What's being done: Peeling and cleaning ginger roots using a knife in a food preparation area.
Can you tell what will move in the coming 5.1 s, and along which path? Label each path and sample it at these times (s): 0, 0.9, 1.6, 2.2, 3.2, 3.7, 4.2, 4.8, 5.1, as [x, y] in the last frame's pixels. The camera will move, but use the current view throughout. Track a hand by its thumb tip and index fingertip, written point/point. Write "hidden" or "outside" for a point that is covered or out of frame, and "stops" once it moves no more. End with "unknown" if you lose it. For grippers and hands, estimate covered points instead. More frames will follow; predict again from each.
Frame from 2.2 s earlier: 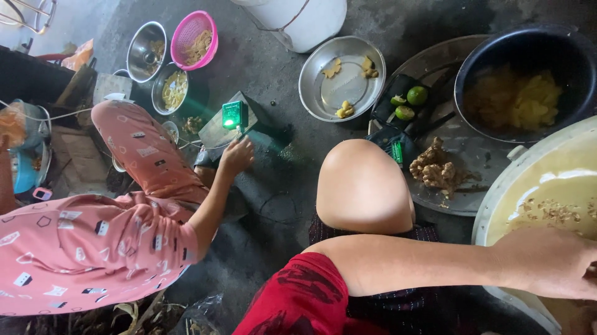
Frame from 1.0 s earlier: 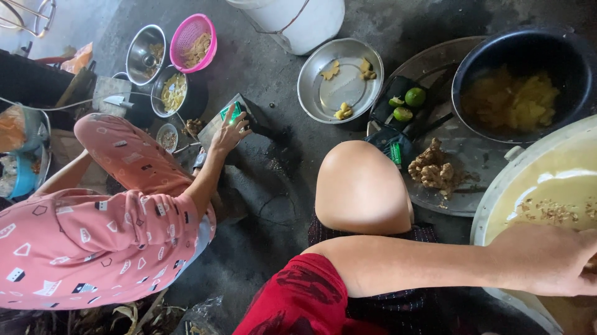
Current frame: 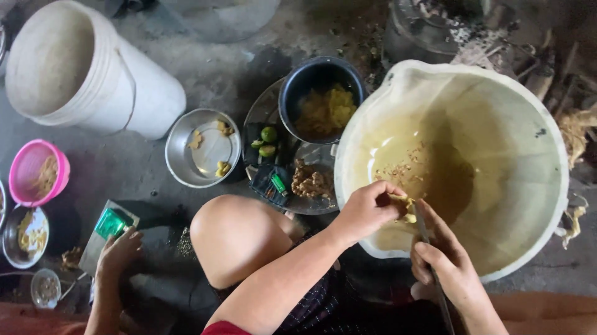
small partly peeled ginger piece: [405, 207] [404, 201] [409, 203] [395, 192] [402, 204] [399, 206] [405, 199] [404, 191] [407, 192]
large dark-bladed knife: [432, 261] [440, 266] [438, 264] [442, 266] [434, 272] stops
left hand: [398, 211]/[402, 200] [404, 214]/[408, 198] [403, 211]/[410, 198] [395, 199]/[397, 184] [397, 212]/[406, 215] [392, 210]/[404, 209] [393, 206]/[402, 196] [393, 208]/[399, 187] [396, 205]/[399, 191]

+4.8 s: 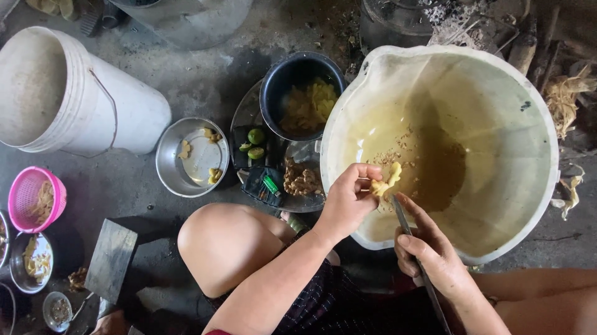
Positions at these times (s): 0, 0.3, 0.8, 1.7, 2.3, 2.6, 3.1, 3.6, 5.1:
small partly peeled ginger piece: [386, 181] [389, 182] [388, 188] [389, 192] [388, 190] [386, 189] [390, 187] [393, 193] [384, 193]
large dark-bladed knife: [419, 261] [423, 259] [426, 259] [433, 260] [427, 262] [419, 260] [424, 240] hidden hidden
left hand: [377, 200]/[381, 178] [379, 197]/[381, 182] [371, 196]/[380, 181] [370, 195]/[381, 179] [372, 193]/[381, 179] [372, 196]/[382, 182] [384, 196]/[390, 181] [393, 206]/[396, 192] [381, 199]/[385, 189]
right hand: [402, 237]/[398, 193] [407, 235]/[409, 189] [407, 232]/[409, 186] [414, 230]/[413, 189] [407, 234]/[419, 185] [400, 234]/[410, 184] [408, 229]/[406, 183] [431, 213]/[436, 237] [404, 232]/[403, 190]

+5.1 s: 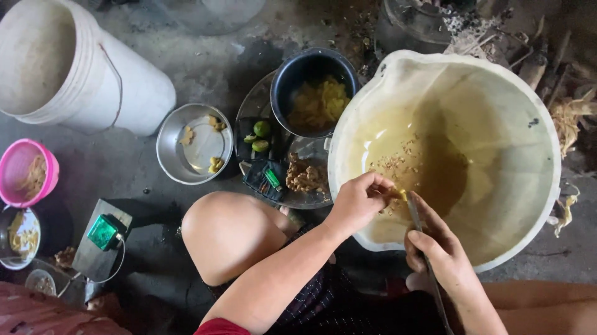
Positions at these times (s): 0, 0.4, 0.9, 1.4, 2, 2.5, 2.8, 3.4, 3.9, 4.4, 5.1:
small partly peeled ginger piece: [393, 194] [393, 193] [409, 193] hidden hidden [416, 196] [412, 193] [413, 190] [411, 187] [410, 189] [406, 195]
large dark-bladed knife: hidden [441, 256] [444, 253] [449, 244] [474, 215] [492, 234] [463, 278] [433, 273] [439, 267] [432, 265] [426, 272]
left hand: [389, 200]/[394, 190] [389, 201]/[394, 187] [408, 195]/[410, 192] [437, 177]/[433, 185] [446, 204]/[441, 201] [409, 196]/[408, 205] [420, 192]/[409, 198] [406, 191]/[400, 186] [403, 188]/[397, 180] [403, 193]/[404, 187] [400, 197]/[399, 194]
right hand: [411, 233]/[412, 193] [429, 222]/[424, 190] [443, 188]/[451, 189] [452, 182]/[449, 198] [480, 162]/[474, 162] [497, 183]/[477, 164] [452, 236]/[454, 217] [416, 238]/[418, 199] [415, 241]/[440, 193] [408, 240]/[437, 194] [405, 247]/[435, 198]

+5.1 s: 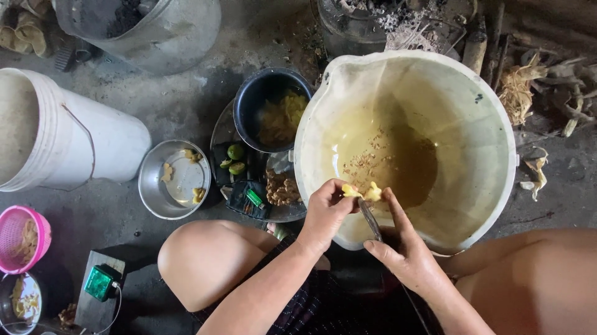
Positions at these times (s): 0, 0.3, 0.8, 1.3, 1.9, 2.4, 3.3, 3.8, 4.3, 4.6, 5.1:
left hand: [357, 196]/[356, 193] [357, 198]/[356, 196] [359, 206]/[357, 199] [358, 211]/[356, 199] [355, 204]/[354, 196] [352, 205]/[354, 196] [352, 208]/[352, 202] [354, 208]/[352, 203] [355, 202]/[355, 191] [363, 207]/[361, 184] [351, 202]/[366, 193]
right hand: [369, 243]/[391, 190] [368, 246]/[394, 193] [367, 249]/[385, 195] [367, 247]/[372, 203] [368, 250]/[395, 193] [367, 251]/[384, 199] [369, 248]/[384, 195] [368, 250]/[382, 197] [372, 249]/[376, 211] [373, 248]/[371, 212] [372, 249]/[381, 205]

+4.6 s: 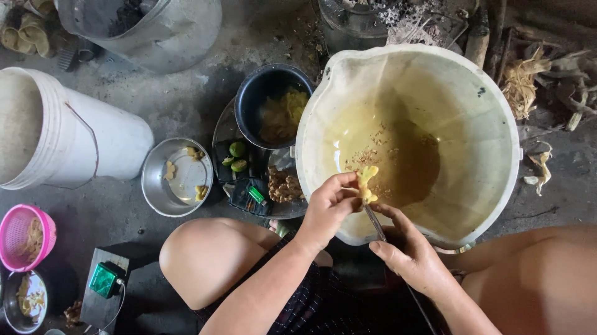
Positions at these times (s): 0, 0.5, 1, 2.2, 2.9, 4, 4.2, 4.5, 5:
small partly peeled ginger piece: [367, 184] [372, 192] [374, 194] [379, 200] [373, 192] [376, 197] stops
left hand: [363, 201]/[362, 179] [352, 196]/[367, 187] [350, 201]/[366, 192] [351, 201]/[368, 197] [353, 194]/[364, 193] [352, 198]/[366, 197] [351, 199]/[366, 197] [351, 200]/[365, 199] [357, 209]/[365, 206]
right hand: [374, 242]/[372, 207] [373, 243]/[382, 199] [372, 242]/[383, 199] [373, 240]/[377, 203] [369, 241]/[377, 197] [367, 244]/[379, 201] [367, 245]/[379, 201] [368, 244]/[379, 202] [367, 241]/[368, 211]

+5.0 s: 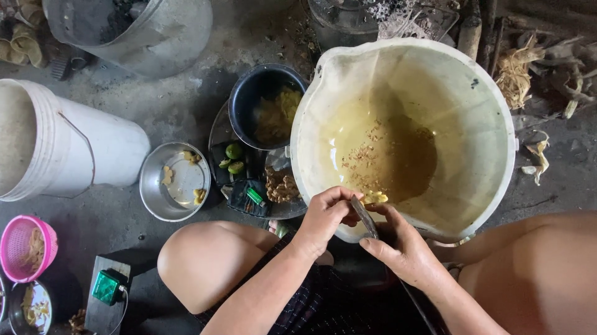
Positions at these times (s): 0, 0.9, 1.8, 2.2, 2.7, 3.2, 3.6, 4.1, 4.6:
small partly peeled ginger piece: [372, 198] [372, 197] [372, 200] [373, 202] [373, 197] [350, 179] [357, 185] [365, 190] [365, 187]
large dark-bladed knife: [392, 262] [392, 262] [394, 264] [395, 264] [395, 260] [408, 258] [392, 260] stops
left hand: [352, 206]/[360, 204] [354, 203]/[362, 198] [350, 205]/[362, 200] [349, 207]/[363, 201] [356, 210]/[358, 200] [342, 192]/[341, 180] [346, 192]/[348, 184] [348, 195]/[358, 192] [348, 189]/[362, 191]
right hand: [362, 239]/[364, 209] [365, 240]/[369, 202] [365, 239]/[365, 207] [366, 239]/[366, 206] [366, 237]/[370, 204] [381, 233]/[381, 188] [366, 240]/[370, 197] [363, 244]/[368, 198] [365, 243]/[367, 201]

